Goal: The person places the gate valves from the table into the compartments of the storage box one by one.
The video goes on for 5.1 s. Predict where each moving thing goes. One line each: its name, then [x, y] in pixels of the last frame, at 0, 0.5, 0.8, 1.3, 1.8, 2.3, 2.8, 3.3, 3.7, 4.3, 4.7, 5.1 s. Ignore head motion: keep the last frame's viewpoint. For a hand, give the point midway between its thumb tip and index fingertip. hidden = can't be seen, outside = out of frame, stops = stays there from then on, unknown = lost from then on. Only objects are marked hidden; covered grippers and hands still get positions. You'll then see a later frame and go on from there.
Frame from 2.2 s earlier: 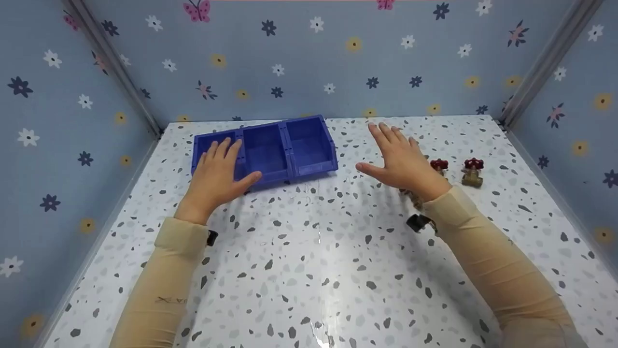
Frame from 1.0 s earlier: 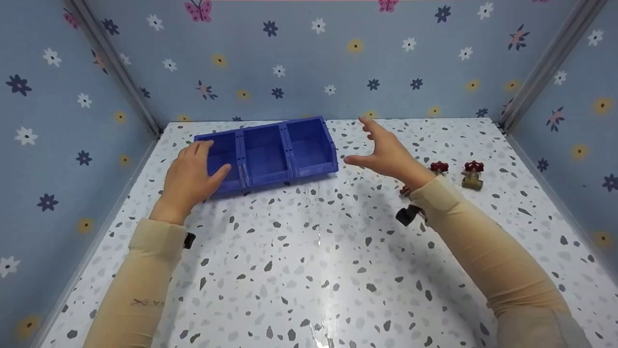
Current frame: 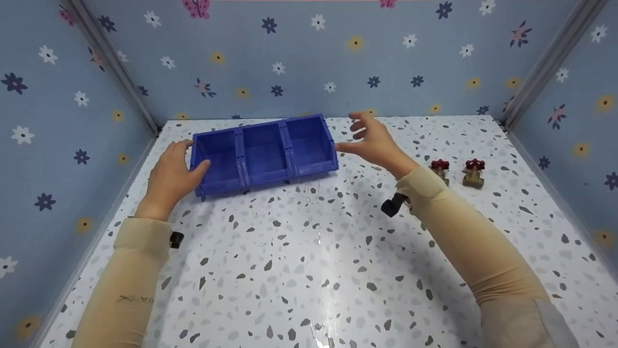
blue three-compartment storage box: [265, 155] [265, 155] [265, 155] [265, 155] [265, 155] [265, 155] [265, 155] [265, 155] [265, 156] [270, 156] [275, 156] [283, 153]
left hand: [194, 148] [190, 149] [188, 150] [185, 151] [185, 155] [186, 159] [192, 164] [192, 163] [192, 163] [196, 163] [201, 161] [210, 160]
right hand: [335, 127] [333, 129] [332, 129] [328, 133] [326, 139] [324, 145] [322, 146] [323, 144] [324, 144] [328, 147] [335, 146] [342, 149]

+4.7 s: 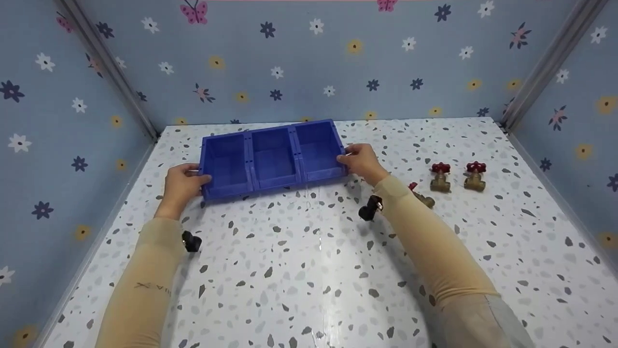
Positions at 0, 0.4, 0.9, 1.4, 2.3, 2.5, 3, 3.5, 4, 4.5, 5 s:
blue three-compartment storage box: [274, 160] [282, 158] [291, 158] [302, 161] [312, 167] [313, 169] [316, 173] [319, 178] stops
left hand: [200, 167] [209, 165] [219, 163] [229, 163] [238, 168] [238, 170] [239, 174] [241, 180] [242, 180] [244, 170] [245, 171]
right hand: [334, 150] [342, 152] [352, 155] [364, 159] [376, 170] [377, 173] [381, 178] [386, 184] [387, 185] [388, 180] [397, 158]

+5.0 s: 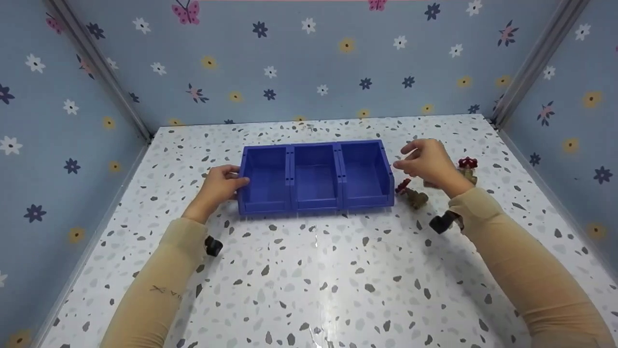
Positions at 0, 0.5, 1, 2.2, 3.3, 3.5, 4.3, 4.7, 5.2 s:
right hand: [390, 155] [397, 147] [410, 145] [450, 151] [459, 167] [459, 169] [455, 172] stops

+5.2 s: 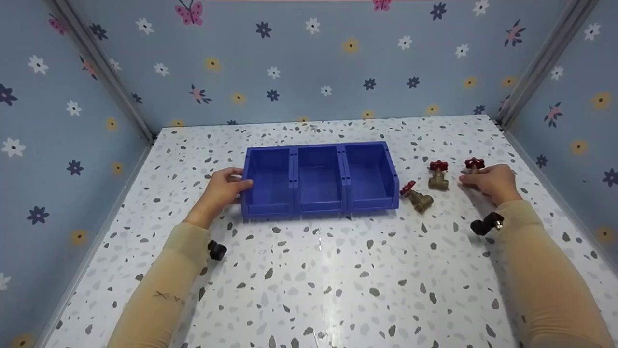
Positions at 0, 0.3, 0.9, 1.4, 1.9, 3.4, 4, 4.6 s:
brass gate valve with red handwheel: [473, 173] [473, 170] [470, 161] [463, 155] [460, 149] [445, 141] [434, 138] [426, 136]
right hand: [460, 174] [459, 170] [457, 161] [450, 155] [447, 149] [432, 142] [421, 140] [413, 138]

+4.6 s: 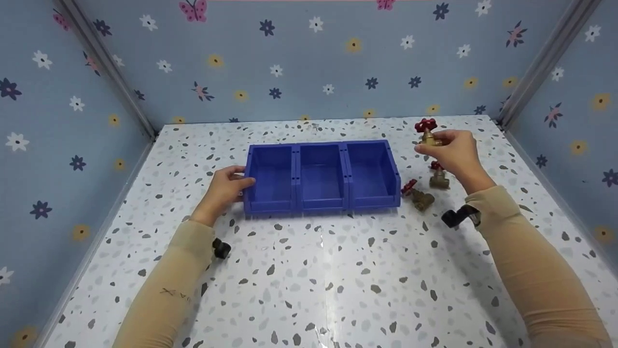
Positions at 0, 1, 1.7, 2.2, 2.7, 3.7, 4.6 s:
brass gate valve with red handwheel: [428, 134] [413, 135] [399, 139] [395, 140] [388, 145] [376, 154] [368, 163]
right hand: [415, 137] [400, 139] [386, 142] [382, 144] [376, 148] [364, 157] [357, 165]

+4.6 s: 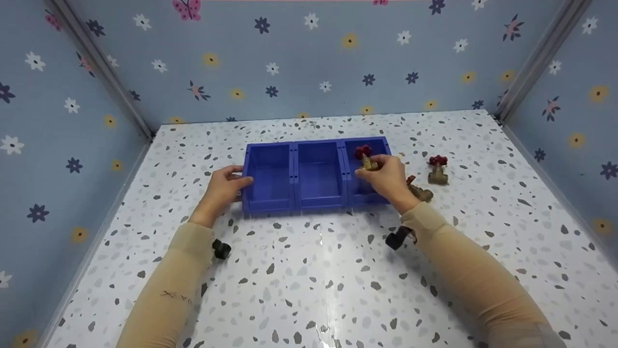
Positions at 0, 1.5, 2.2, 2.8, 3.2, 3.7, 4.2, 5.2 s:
brass gate valve with red handwheel: [366, 160] [360, 171] stops
right hand: [355, 162] [351, 174] [352, 176] [353, 177] [353, 178] [352, 178] [358, 168] [369, 152]

